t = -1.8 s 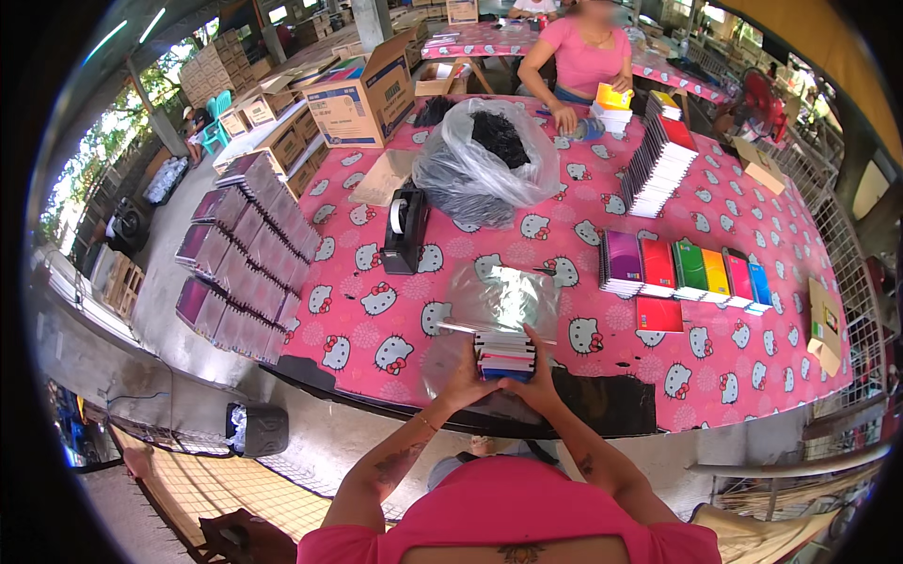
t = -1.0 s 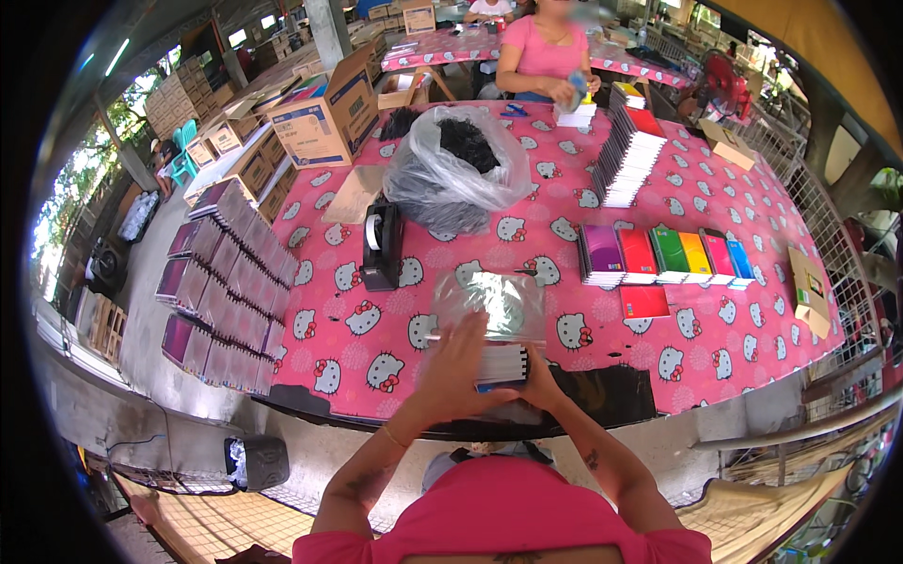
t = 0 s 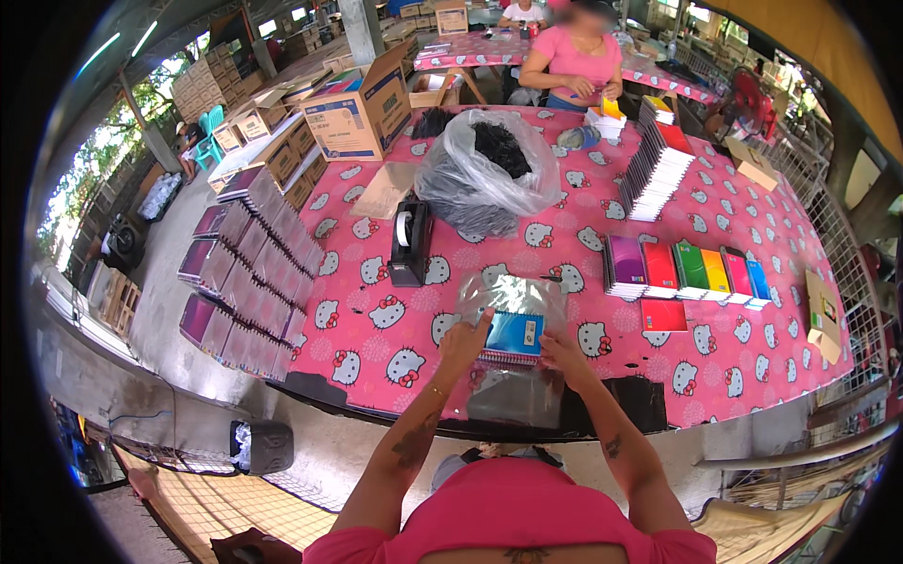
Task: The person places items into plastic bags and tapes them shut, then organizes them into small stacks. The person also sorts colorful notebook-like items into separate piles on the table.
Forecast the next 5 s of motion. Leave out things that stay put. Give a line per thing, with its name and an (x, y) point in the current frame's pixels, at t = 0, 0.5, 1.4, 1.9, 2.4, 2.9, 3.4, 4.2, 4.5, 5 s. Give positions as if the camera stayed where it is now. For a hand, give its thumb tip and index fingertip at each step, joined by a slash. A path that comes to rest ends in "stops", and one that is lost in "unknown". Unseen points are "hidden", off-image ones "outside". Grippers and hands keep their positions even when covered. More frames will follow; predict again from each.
clear plastic wrapper: (512, 331) (506, 339) (498, 346) (499, 327) (499, 321) (506, 313) (504, 319) (510, 323) (505, 327) (500, 328)
left hand: (493, 313)/(474, 338) (465, 392)/(469, 386) (467, 395)/(469, 389) (465, 333)/(464, 333) (516, 289)/(513, 285) (510, 300)/(509, 294) (500, 351)/(507, 336) (502, 351)/(510, 333) (394, 259)/(385, 255) (397, 282)/(399, 280)
right hand: (542, 340)/(541, 335) (534, 400)/(531, 393) (526, 398)/(528, 390) (520, 368)/(522, 346) (501, 376)/(499, 347) (497, 374)/(495, 345) (495, 376)/(497, 349) (517, 362)/(517, 337) stops

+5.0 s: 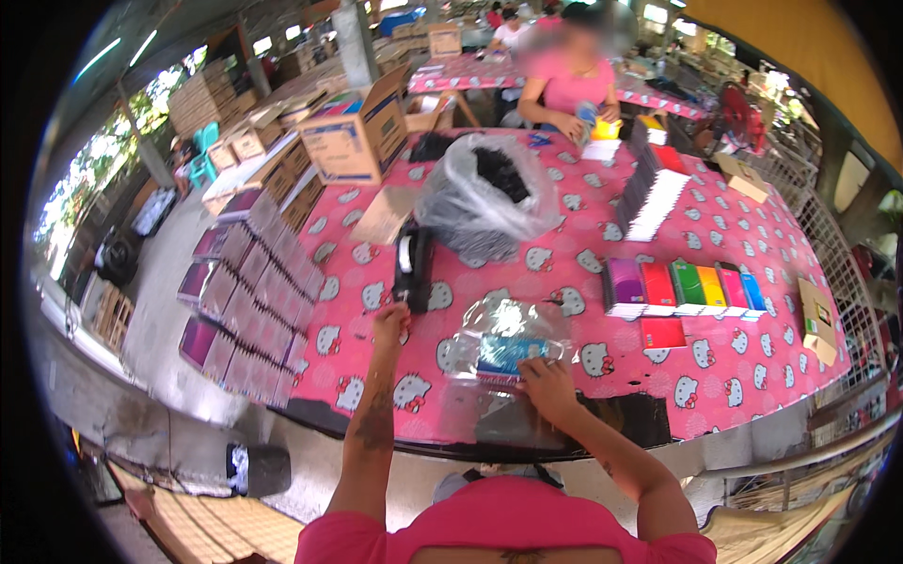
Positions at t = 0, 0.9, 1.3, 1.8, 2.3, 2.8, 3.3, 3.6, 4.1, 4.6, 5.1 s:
left hand: (403, 308)/(405, 306) (510, 363)/(482, 366) (517, 393)/(513, 375) (450, 339)/(448, 325) (395, 285)/(397, 283) (468, 339)/(474, 322) (497, 333)/(504, 325) (517, 326)/(512, 285) (494, 335)/(495, 317) (491, 345)/(492, 323) (499, 348)/(500, 336)
right hand: (521, 386)/(521, 364) (525, 383)/(527, 370) (516, 350)/(521, 333) (526, 331)/(521, 305) (480, 366)/(483, 345) (482, 357)/(484, 334) (525, 374)/(519, 341) (515, 373)/(512, 351) (511, 331)/(507, 311) (514, 338)/(506, 308) (518, 355)/(511, 338)

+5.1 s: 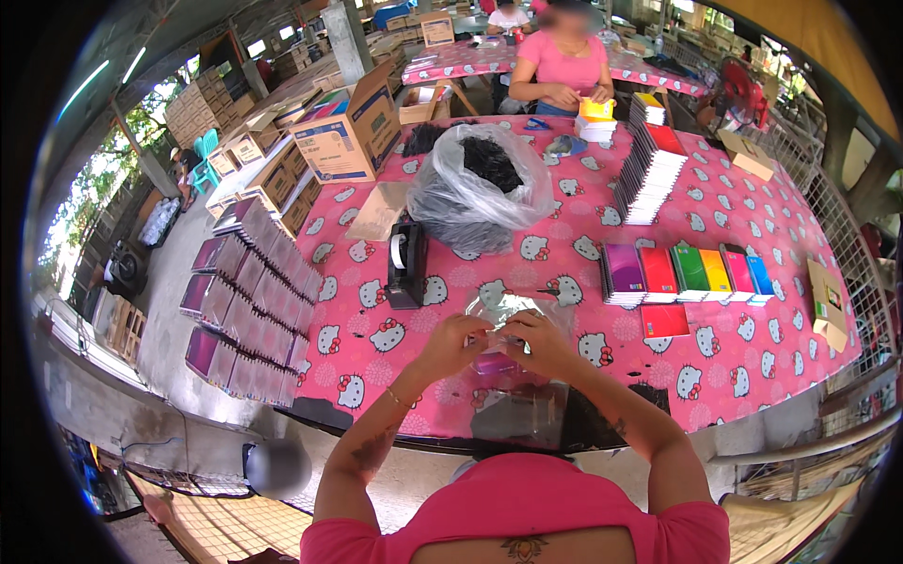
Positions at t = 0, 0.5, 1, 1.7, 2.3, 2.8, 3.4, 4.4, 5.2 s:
stack of spiral notebooks: (494, 352) (499, 349) (498, 352) (494, 354) (518, 342) (507, 358) (513, 363) (504, 368) (513, 367)
clear plastic wrapper: (495, 344) (499, 340) (495, 344) (495, 346) (520, 338) (501, 356) (507, 360) (501, 365) (514, 355)
left hand: (488, 345)/(489, 333) (466, 304)/(453, 291) (390, 301)/(391, 305) (481, 317)/(485, 323) (500, 365)/(493, 336) (392, 276)/(391, 274) (395, 293)/(396, 294) (427, 319)/(429, 315) (501, 348)/(504, 342)
right hand: (509, 352)/(500, 335) (511, 334)/(515, 311) (505, 334)/(510, 312) (498, 335)/(505, 311) (527, 358)/(521, 340) (505, 371)/(517, 323) (498, 374)/(503, 354) (487, 373)/(492, 354) (529, 387)/(530, 355)

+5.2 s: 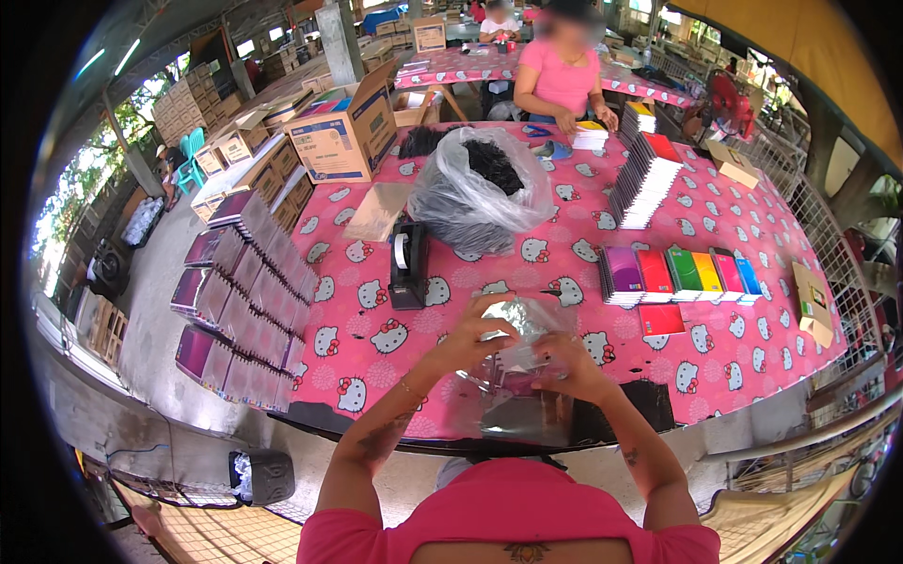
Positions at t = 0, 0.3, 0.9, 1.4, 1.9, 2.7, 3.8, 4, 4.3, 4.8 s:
stack of spiral notebooks: (523, 365) (525, 363) (521, 359) (521, 355) (525, 348) (518, 357) (515, 350) (518, 352) (512, 347) (231, 340)
clear plastic wrapper: (523, 352) (525, 355) (520, 349) (520, 348) (524, 341) (517, 351) (515, 347) (518, 348) (511, 343) (229, 336)
left hand: (512, 346)/(514, 340) (523, 338)/(526, 307) (506, 357)/(505, 331) (514, 340)/(518, 325) (518, 342)/(516, 332) unknown
right hand: (539, 385)/(539, 353) (524, 392)/(519, 368) (530, 361)/(523, 322) (526, 357)/(530, 331) (528, 346)/(524, 320) (528, 350)/(525, 333) (526, 343)/(527, 321) (528, 346)/(531, 320) (533, 354)/(544, 316) (486, 356)/(484, 320)

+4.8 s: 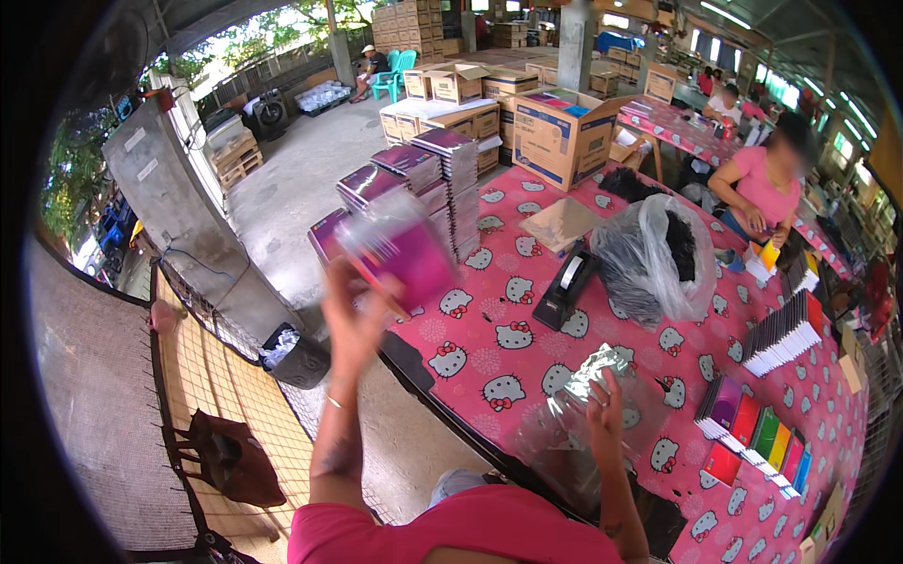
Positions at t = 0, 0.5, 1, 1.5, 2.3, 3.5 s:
stack of spiral notebooks: (398, 251) (327, 208) hidden hidden hidden hidden
clear plastic wrapper: (398, 247) (327, 208) hidden hidden hidden hidden
blue spiral notebook: (801, 470) (801, 470) (813, 473) (758, 520) (742, 499) hidden
yellow spiral notebook: (779, 446) (779, 446) (779, 446) (800, 451) (731, 523) (742, 522)
green spiral notebook: (763, 433) (763, 433) (763, 433) (763, 433) (763, 483) (730, 522)
pink spiral notebook: (792, 458) (792, 458) (792, 458) (792, 458) (792, 458) (762, 520)
red spiral notebook: (721, 462) (721, 462) (721, 462) (721, 462) hidden (723, 489)
left hand: (395, 283)/(365, 256) (274, 242)/(278, 237) (743, 491)/(762, 472) (789, 486)/(795, 477) (780, 459)/(779, 453) (716, 475)/(721, 456)
right hand: (592, 405)/(607, 374) (642, 442)/(652, 429) (773, 496)/(791, 479) (730, 538)/(739, 527) (743, 518)/(745, 512) (777, 503)/(777, 502)

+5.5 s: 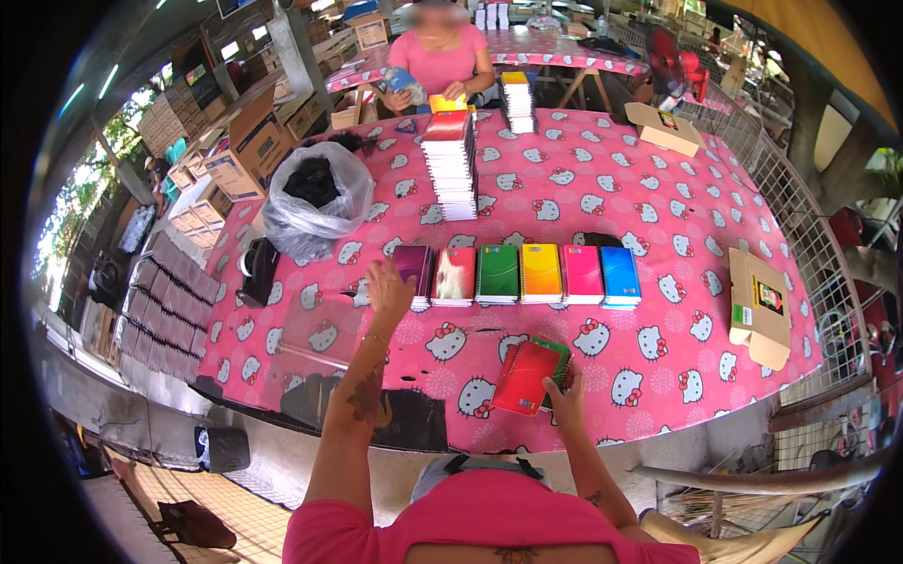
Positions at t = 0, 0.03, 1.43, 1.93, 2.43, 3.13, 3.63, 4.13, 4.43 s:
blue spiral notebook: hidden hidden hidden (302, 384) (301, 389) (315, 345) stops
red spiral notebook: (525, 378) (523, 378) (418, 418) hidden hidden hidden hidden hidden hidden
purple spiral notebook: (411, 268) (408, 267) (386, 379) (285, 349) hidden hidden hidden hidden hidden
left hand: (425, 281)/(400, 270) (429, 282)/(407, 267) (386, 408)/(382, 384) (317, 386)/(299, 348) (310, 393)/(289, 343) (314, 333)/(309, 341) (296, 397)/(297, 391) (286, 345)/(289, 344) (296, 322)/(299, 320)
right hand: (549, 379)/(569, 361) (550, 380)/(569, 362) (415, 373)/(419, 365) (306, 392)/(324, 343) (314, 395)/(325, 356) (355, 362)/(366, 330) (346, 409)/(342, 395) (333, 371)/(338, 354) (293, 381)/(294, 359)

